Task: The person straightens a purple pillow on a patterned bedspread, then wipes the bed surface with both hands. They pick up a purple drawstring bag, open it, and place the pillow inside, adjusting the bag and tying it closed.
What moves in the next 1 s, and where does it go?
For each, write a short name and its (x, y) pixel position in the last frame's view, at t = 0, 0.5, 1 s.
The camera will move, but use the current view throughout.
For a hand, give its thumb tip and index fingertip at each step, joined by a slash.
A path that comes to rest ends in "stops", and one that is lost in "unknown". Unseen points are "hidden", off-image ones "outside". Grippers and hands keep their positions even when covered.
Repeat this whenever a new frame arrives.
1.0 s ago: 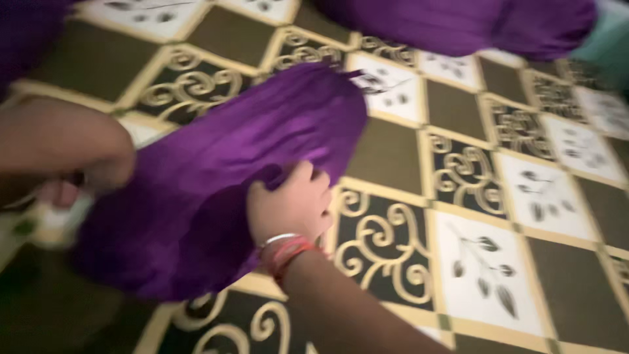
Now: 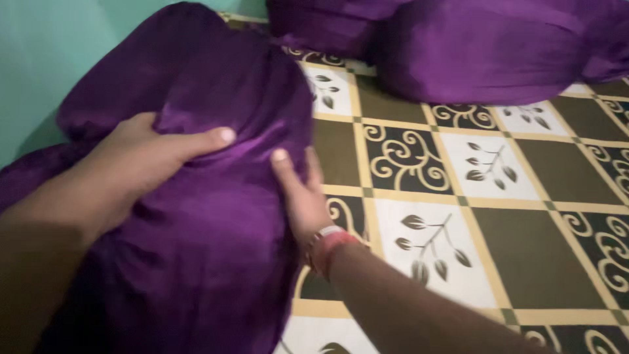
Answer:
purple satin pillow: (211, 211) (190, 195) (168, 163)
left hand: (220, 143)/(183, 145) (185, 157)/(164, 145) (175, 121)/(145, 103)
right hand: (283, 163)/(308, 161) (244, 154)/(267, 167) (227, 127)/(250, 145)

